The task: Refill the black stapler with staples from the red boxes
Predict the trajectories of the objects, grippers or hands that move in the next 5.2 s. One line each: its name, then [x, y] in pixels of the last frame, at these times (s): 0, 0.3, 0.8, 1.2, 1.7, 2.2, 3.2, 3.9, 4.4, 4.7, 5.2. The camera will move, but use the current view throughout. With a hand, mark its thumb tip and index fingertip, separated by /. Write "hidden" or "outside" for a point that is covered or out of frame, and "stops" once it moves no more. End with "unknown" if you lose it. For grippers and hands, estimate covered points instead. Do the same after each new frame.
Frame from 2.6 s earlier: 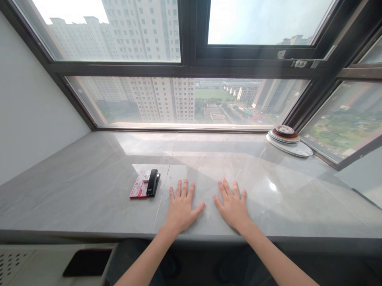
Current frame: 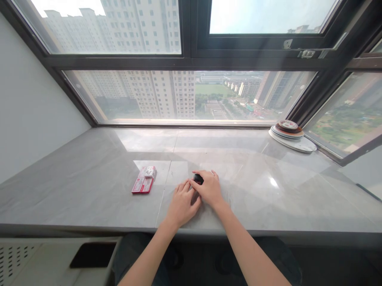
black stapler: [198, 180] [203, 179] [212, 179] [212, 179] [212, 179] [212, 179] [212, 179] [212, 179] [212, 179] [212, 179] [216, 186]
red staple box: [147, 185] [147, 185] [147, 185] [147, 185] [205, 197] [212, 197] [210, 198] [207, 197] [206, 198] [208, 202] [208, 202]
left hand: [199, 196]/[201, 186] [198, 194]/[200, 183] [194, 193]/[196, 184] [152, 193]/[149, 184] [203, 204]/[207, 186] [203, 203]/[206, 187] [203, 203]/[206, 186] [201, 195]/[203, 192] [198, 195]/[204, 192] [193, 183]/[190, 176] [199, 195]/[199, 189]
right hand: [194, 180]/[194, 174] [209, 167]/[208, 163] [243, 185]/[242, 178] [229, 198]/[224, 196] [213, 195]/[212, 200] [221, 194]/[224, 198] [218, 196]/[218, 197] [209, 203]/[207, 194] [204, 203]/[201, 195] [205, 202]/[201, 201] [204, 187]/[200, 186]

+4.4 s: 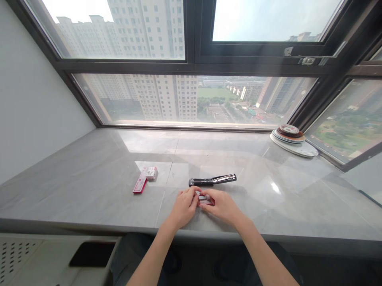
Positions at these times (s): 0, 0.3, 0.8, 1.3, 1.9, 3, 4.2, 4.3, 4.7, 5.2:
black stapler: [213, 181] [213, 181] [216, 188] [215, 188] [216, 189] [224, 188] [209, 192] stops
red staple box: [140, 185] [140, 185] [140, 185] [140, 185] [140, 185] [140, 185] [151, 193] [165, 196] [203, 197] [204, 199]
left hand: [198, 196]/[204, 194] [193, 184]/[190, 177] [199, 197]/[198, 191] [199, 196]/[198, 190] [199, 195]/[199, 190] [195, 208]/[209, 194] [156, 195]/[151, 184] [168, 203]/[165, 188] [206, 208]/[207, 192] [156, 170]/[158, 161]
right hand: [203, 204]/[201, 196] [204, 203]/[201, 202] [204, 189]/[200, 187] [205, 191]/[204, 187] [230, 192]/[229, 192] [223, 185]/[224, 186] [211, 191]/[210, 190] [211, 192]/[211, 190] [211, 191]/[210, 191] [222, 189]/[214, 187]

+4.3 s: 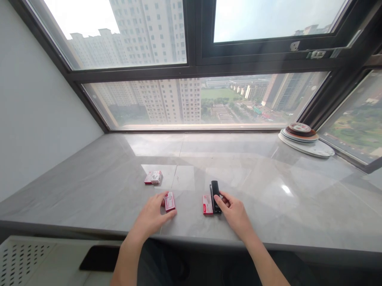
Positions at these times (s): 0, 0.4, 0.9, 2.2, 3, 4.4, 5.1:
black stapler: [215, 197] [216, 197] [216, 197] [216, 197] [216, 198] [224, 196] [285, 188]
red staple box: [169, 202] [209, 203] [210, 205] [210, 205] hidden hidden hidden
red staple box: [149, 178] [149, 178] hidden [209, 203] [209, 204] [219, 200] [279, 196]
small white patterned box: [156, 177] [156, 177] [156, 177] [156, 177] [207, 188] [214, 185] [269, 180]
left hand: [173, 209]/[170, 193] [212, 214]/[213, 197] [161, 174]/[162, 165] [204, 201]/[202, 184] [204, 183]/[205, 188] [214, 190]/[213, 189] [265, 184]/[257, 176]
right hand: [218, 197]/[217, 194] [218, 197]/[216, 195] [228, 194]/[221, 192] [225, 201]/[223, 193] [212, 216]/[211, 195] [218, 213]/[217, 199] unknown

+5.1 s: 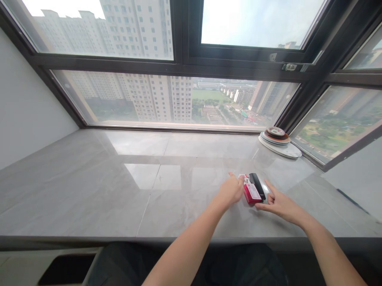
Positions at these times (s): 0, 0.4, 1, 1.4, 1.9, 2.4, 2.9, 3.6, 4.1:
left hand: [242, 182]/[235, 175] [181, 203]/[183, 188] stops

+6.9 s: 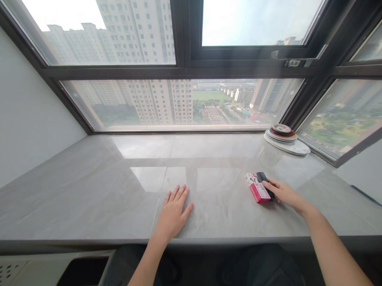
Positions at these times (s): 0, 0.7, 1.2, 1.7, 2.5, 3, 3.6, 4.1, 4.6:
black stapler: [266, 185] [191, 190] [215, 196] [215, 195] [214, 199] [193, 194] [213, 194] stops
red staple box: hidden hidden [182, 198] [182, 198] [185, 198] [191, 203] [199, 209] [202, 209] [196, 210]
red staple box: hidden hidden [174, 194] [167, 184] stops
red staple box: [260, 191] [181, 196] [172, 191] [158, 185] [152, 201] stops
small white patterned box: [251, 178] [182, 183] [181, 179] stops
left hand: [191, 203]/[191, 189] [182, 195]/[182, 184] [178, 191]/[170, 181] [163, 184]/[158, 178] [187, 201]/[185, 194] [197, 216]/[200, 200] [192, 216]/[194, 205] [193, 217]/[194, 208] [193, 216]/[195, 203]
right hand: [265, 181]/[262, 181] [190, 187]/[189, 187] [214, 193]/[213, 190] [214, 193]/[213, 191] [214, 197]/[214, 190] [189, 193]/[192, 192] [235, 191]/[228, 197] [209, 205]/[213, 213] [199, 198]/[198, 197]

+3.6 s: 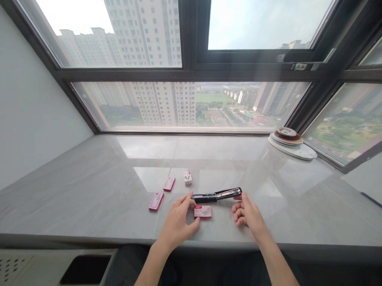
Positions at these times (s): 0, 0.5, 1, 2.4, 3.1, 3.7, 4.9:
black stapler: [217, 196] [216, 196] [216, 196] [216, 196] [207, 194] [200, 192] [211, 198]
left hand: [195, 218]/[198, 207] [197, 219]/[198, 210] [196, 218]/[199, 205] [194, 207]/[194, 216] [206, 214]/[202, 201] [202, 216]/[202, 210] [192, 189]/[192, 178]
right hand: [239, 194]/[232, 201] [213, 208]/[216, 216] [203, 200]/[201, 199] [213, 208]/[215, 217] [214, 191]/[216, 188] [201, 195]/[202, 191] [210, 194]/[211, 189]

